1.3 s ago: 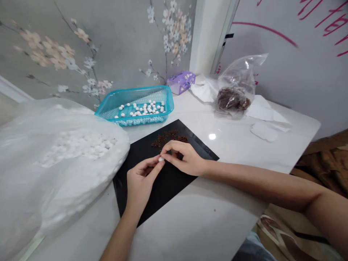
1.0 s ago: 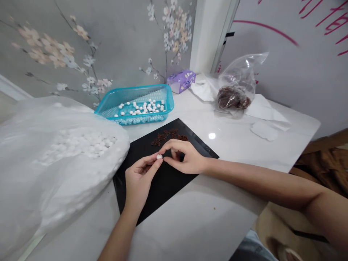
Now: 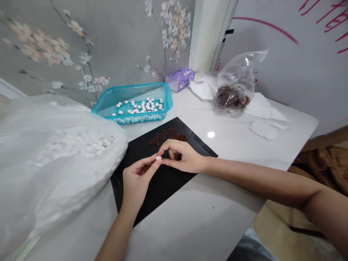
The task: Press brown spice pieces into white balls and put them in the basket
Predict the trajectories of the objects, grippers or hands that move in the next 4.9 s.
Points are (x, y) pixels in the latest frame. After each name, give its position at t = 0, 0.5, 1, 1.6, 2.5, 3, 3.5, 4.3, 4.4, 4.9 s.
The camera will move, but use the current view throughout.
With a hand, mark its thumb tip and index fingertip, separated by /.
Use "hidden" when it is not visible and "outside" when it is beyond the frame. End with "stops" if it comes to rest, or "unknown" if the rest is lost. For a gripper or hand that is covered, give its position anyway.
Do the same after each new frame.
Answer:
small white ball: (159, 158) (159, 158) (160, 159) (159, 155) (157, 114) hidden hidden hidden hidden hidden
left hand: (161, 163)/(157, 157) (161, 163)/(157, 157) (161, 165)/(158, 159) (160, 160)/(157, 155) (152, 154)/(153, 153) (150, 155)/(152, 154) (149, 156)/(152, 157) (151, 155)/(149, 152) stops
right hand: (161, 162)/(161, 157) (164, 161)/(161, 157) (164, 163)/(161, 161) (163, 160)/(159, 152) (158, 116)/(156, 113) (104, 133)/(104, 132) (106, 139)/(105, 140) (154, 154)/(151, 147) (159, 146)/(158, 141) (152, 135)/(150, 129)

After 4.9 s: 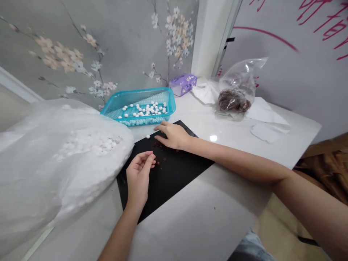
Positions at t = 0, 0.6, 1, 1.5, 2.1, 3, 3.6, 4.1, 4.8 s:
small white ball: (148, 136) (137, 134) (144, 141) (154, 152) (155, 153) (160, 155) (161, 155) (161, 156) (162, 158)
left hand: (154, 155)/(152, 153) (148, 155)/(149, 153) (150, 154)/(150, 150) (155, 154)/(152, 151) (156, 154)/(153, 152) (163, 159)/(155, 155) (162, 159)/(153, 155) (163, 159)/(153, 157) (163, 161)/(152, 160)
right hand: (156, 136)/(155, 131) (137, 136)/(134, 135) (154, 157)/(149, 151) (171, 143)/(165, 140) (169, 143)/(167, 143) (165, 152)/(160, 147) (167, 159)/(158, 151) (165, 160)/(160, 154) (165, 161)/(163, 159)

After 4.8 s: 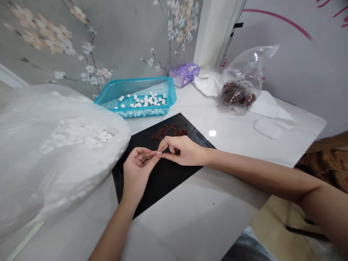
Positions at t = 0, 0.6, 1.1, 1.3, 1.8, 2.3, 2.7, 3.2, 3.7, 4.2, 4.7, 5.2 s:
small white ball: (159, 152) (159, 152) (158, 135) (151, 96) hidden hidden hidden hidden hidden hidden hidden hidden
small white ball: hidden hidden hidden hidden hidden (125, 136) (143, 144) (147, 146) (158, 150) stops
left hand: (161, 156)/(149, 155) (160, 154)/(148, 153) (140, 145)/(145, 149) (131, 145)/(144, 149) (126, 147)/(143, 153) (122, 147)/(131, 142) (144, 147)/(142, 145) (148, 149)/(141, 144) (160, 155)/(156, 147) (160, 155)/(157, 148) stops
right hand: (163, 156)/(161, 153) (162, 157)/(159, 152) (159, 138)/(155, 134) (152, 98)/(149, 96) (100, 142)/(103, 141) (125, 138)/(127, 136) (158, 141)/(155, 137) (169, 142)/(168, 144) (165, 146)/(160, 145) (165, 149)/(161, 148) (164, 154)/(161, 149) (163, 154)/(160, 151)

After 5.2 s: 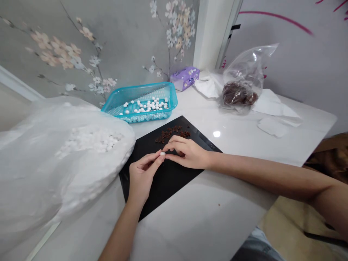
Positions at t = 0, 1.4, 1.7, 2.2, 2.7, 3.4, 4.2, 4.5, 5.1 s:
small white ball: (163, 154) (161, 151) (162, 151) (157, 104) hidden hidden hidden hidden hidden
small white ball: hidden hidden hidden hidden hidden (134, 137) (161, 151) stops
left hand: (164, 158)/(162, 153) (162, 153)/(155, 146) (163, 153)/(159, 149) (155, 152)/(153, 149) (154, 153)/(152, 149) (139, 150)/(149, 150) (161, 153)/(158, 150) stops
right hand: (167, 156)/(164, 153) (164, 157)/(160, 145) (164, 155)/(163, 150) (157, 107)/(158, 105) (114, 137)/(114, 136) (135, 139)/(133, 138) (169, 146)/(167, 141) (188, 124)/(189, 124) (187, 125)/(188, 127)

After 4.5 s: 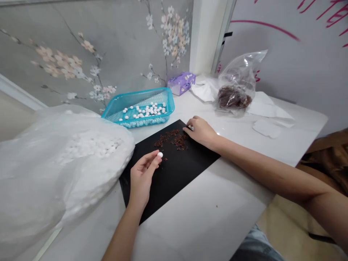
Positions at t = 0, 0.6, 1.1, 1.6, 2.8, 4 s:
small white ball: (160, 154) (160, 155) (167, 159) (167, 159) (168, 161) (168, 163)
left hand: (160, 157)/(158, 152) (160, 157)/(159, 153) (168, 162)/(165, 156) (167, 162)/(166, 157) (167, 164)/(164, 155) (168, 163)/(161, 159)
right hand: (186, 127)/(187, 128) (185, 129)/(186, 131) (168, 151)/(169, 153) (168, 155)/(169, 158) (169, 167)/(168, 163) (168, 169)/(169, 164)

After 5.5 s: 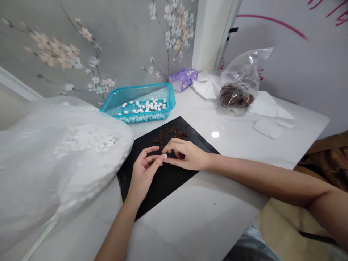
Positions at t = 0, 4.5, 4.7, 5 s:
turquoise plastic basket: (140, 103) (184, 166) stops
right hand: (166, 161)/(164, 155) (217, 122)/(209, 119) stops

